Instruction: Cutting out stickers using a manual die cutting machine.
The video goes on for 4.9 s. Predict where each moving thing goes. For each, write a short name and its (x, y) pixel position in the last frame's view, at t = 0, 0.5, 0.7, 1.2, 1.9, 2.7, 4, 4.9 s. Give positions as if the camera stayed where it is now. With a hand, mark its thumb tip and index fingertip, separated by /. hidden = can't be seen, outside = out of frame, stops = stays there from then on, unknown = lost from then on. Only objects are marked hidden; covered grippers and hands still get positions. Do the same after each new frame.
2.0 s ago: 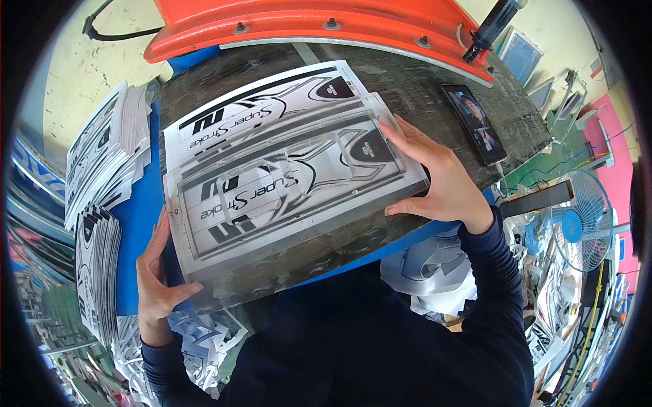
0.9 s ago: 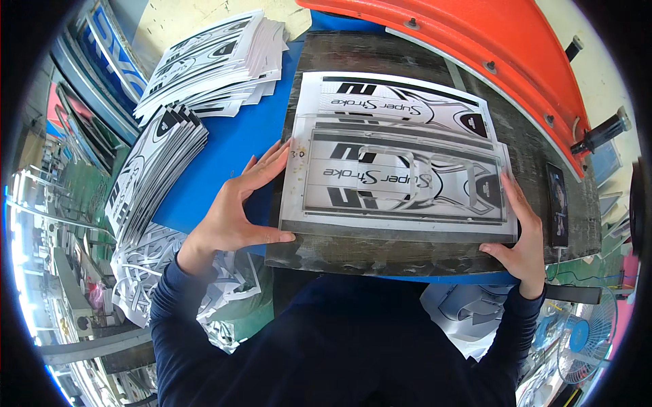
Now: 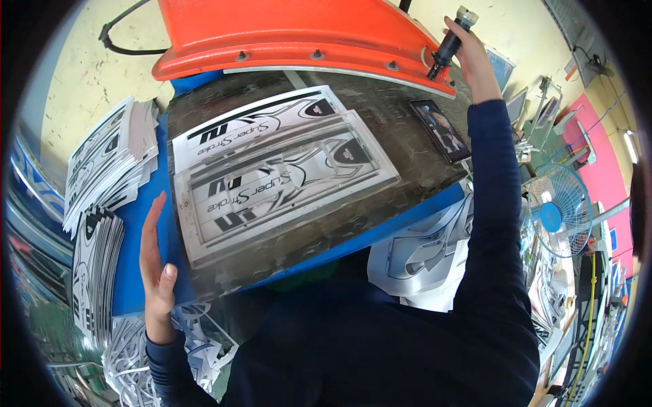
orange press swing arm: (301, 36) (295, 34) (294, 40) (287, 94) (265, 149) (255, 171) (300, 56) (307, 32)
left hand: (172, 268)/(158, 202) (169, 268)/(152, 198) (171, 268)/(152, 197) (236, 258)/(164, 141) (61, 258)/(26, 246) (75, 269)/(33, 256) (224, 267)/(166, 197) (214, 271)/(184, 208)
right hand: (449, 22)/(449, 27) (440, 20)/(446, 33) (443, 30)/(450, 44) (388, 118)/(344, 83) (421, 52)/(458, 12) (416, 76)/(444, 23) (470, 35)/(448, 40) (400, 78)/(416, 54)

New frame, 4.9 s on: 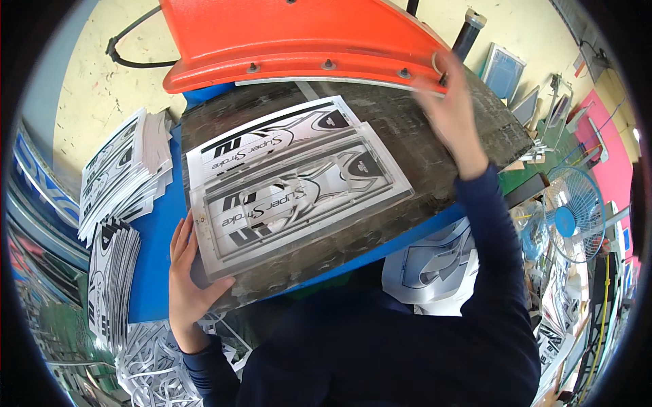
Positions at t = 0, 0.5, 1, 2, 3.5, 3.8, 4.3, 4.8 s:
clear acrylic cutting die: (301, 195) (288, 191) (277, 187) (402, 84) (412, 60) (410, 72) (380, 53) (313, 111)
printed sticker sheet: (290, 173) (290, 173) (290, 173) (290, 173) (290, 173) (290, 173) (290, 170) (306, 211)
cut-out SuperStroke sticker: hidden hidden hidden (307, 196) (34, 291) (103, 270) stops
left hand: (231, 282)/(200, 222) (212, 275)/(174, 208) (202, 283)/(193, 216) (309, 241)/(300, 177) (57, 294)/(41, 282) (111, 282)/(95, 271) (274, 204)/(262, 154) (279, 260)/(249, 191)
right hand: (412, 87)/(427, 61) (323, 242)/(326, 192) (325, 235)/(331, 181) (419, 163)/(391, 135) (450, 150)/(415, 125) (459, 145)/(421, 121) (419, 149)/(405, 129) (371, 177)/(384, 128)

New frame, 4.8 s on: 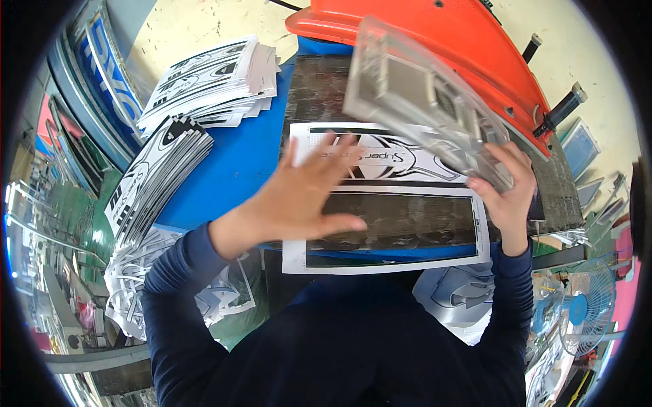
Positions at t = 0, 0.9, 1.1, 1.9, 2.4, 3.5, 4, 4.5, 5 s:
clear acrylic cutting die: (428, 107) (383, 154) (383, 155) (388, 162) (390, 161) (382, 165) (383, 163) (392, 163) (392, 163)
left hand: (352, 221)/(352, 148) (297, 207)/(293, 135) (297, 207)/(293, 136) (286, 210)/(282, 139) (285, 211)/(275, 143) (281, 222)/(283, 147) (289, 222)/(289, 145) (279, 195)/(276, 132) (265, 182)/(254, 113)
right hand: (464, 184)/(487, 148) (410, 209)/(426, 169) (409, 210)/(426, 169) (449, 214)/(464, 145) (445, 216)/(463, 144) (453, 217)/(466, 147) (454, 218)/(467, 148) (539, 134)/(556, 120) (561, 85)/(558, 90)

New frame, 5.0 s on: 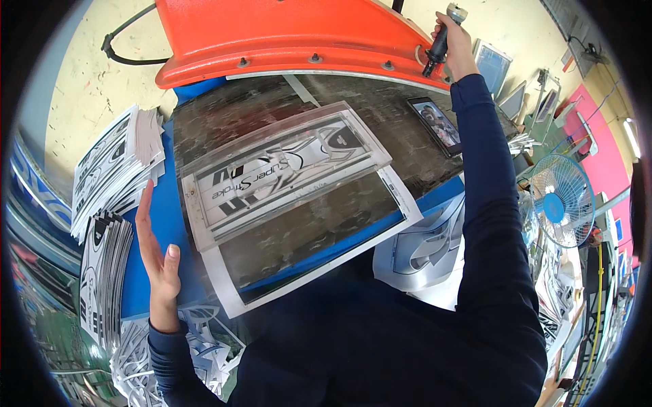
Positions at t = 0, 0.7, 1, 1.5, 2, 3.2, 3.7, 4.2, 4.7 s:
orange press swing arm: (301, 36) (313, 58) (339, 80) (264, 142) (253, 150) (321, 106) (304, 56) (296, 35) (299, 40)
left hand: (174, 247)/(146, 187) (197, 259)/(137, 175) (248, 253)/(117, 129) (78, 264)/(27, 237) (73, 268)/(41, 258) (181, 280)/(113, 196) (209, 251)/(162, 195) (209, 251)/(162, 198) (207, 257)/(164, 201)
right hand: (438, 16)/(437, 22) (429, 41)/(426, 54) (347, 181)/(341, 82) (441, 61)/(447, 3) (421, 84)/(422, 35) (454, 33)/(480, 10) (465, 29)/(430, 32) (436, 19)/(437, 23) (329, 173)/(328, 134)

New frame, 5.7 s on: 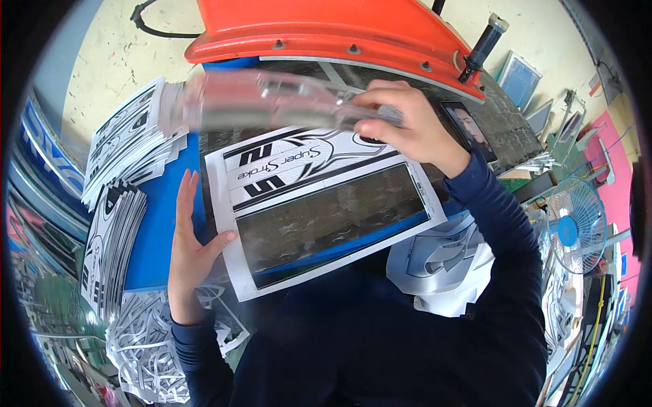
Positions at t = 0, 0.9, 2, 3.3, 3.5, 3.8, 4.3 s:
clear acrylic cutting die: (280, 102) (430, 64) (428, 71) (445, 76) (438, 74) (434, 82) (454, 57)
printed sticker sheet: (318, 191) (318, 191) (318, 191) (173, 296) (139, 366) (139, 366) hidden
cut-out SuperStroke sticker: (306, 161) (314, 157) (115, 183) (120, 220) stops
printed sticker sheet: hidden hidden hidden (110, 150) (110, 150) (110, 150) (126, 136)
left hand: (233, 233)/(191, 172) (314, 182)/(312, 150) (99, 210)/(89, 198) (104, 355)/(100, 332) (96, 370)/(91, 370) (68, 261)/(56, 254) (133, 141)/(132, 134)
right hand: (353, 133)/(354, 110) (447, 140)/(419, 117) (435, 140)/(421, 115) (501, 120)/(468, 93) (497, 111)/(466, 88) (495, 122)/(463, 98) (474, 153)/(453, 124)

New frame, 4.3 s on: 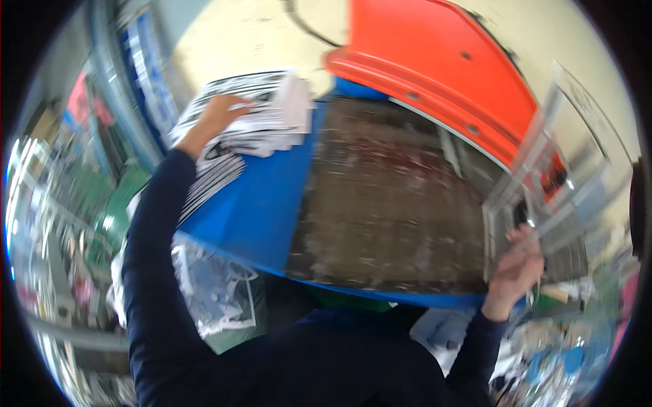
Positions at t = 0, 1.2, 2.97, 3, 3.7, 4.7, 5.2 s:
clear acrylic cutting die: (550, 173) (450, 180) (398, 231) stops
printed sticker sheet: (239, 102) (399, 218) (404, 206) stops
left hand: (245, 110)/(246, 102) (397, 313)/(427, 254) (293, 264)/(298, 193) (294, 264)/(298, 194) (295, 267)/(297, 195) stops
right hand: (533, 262)/(526, 230) (456, 256)/(489, 220) (442, 281)/(475, 214) stops

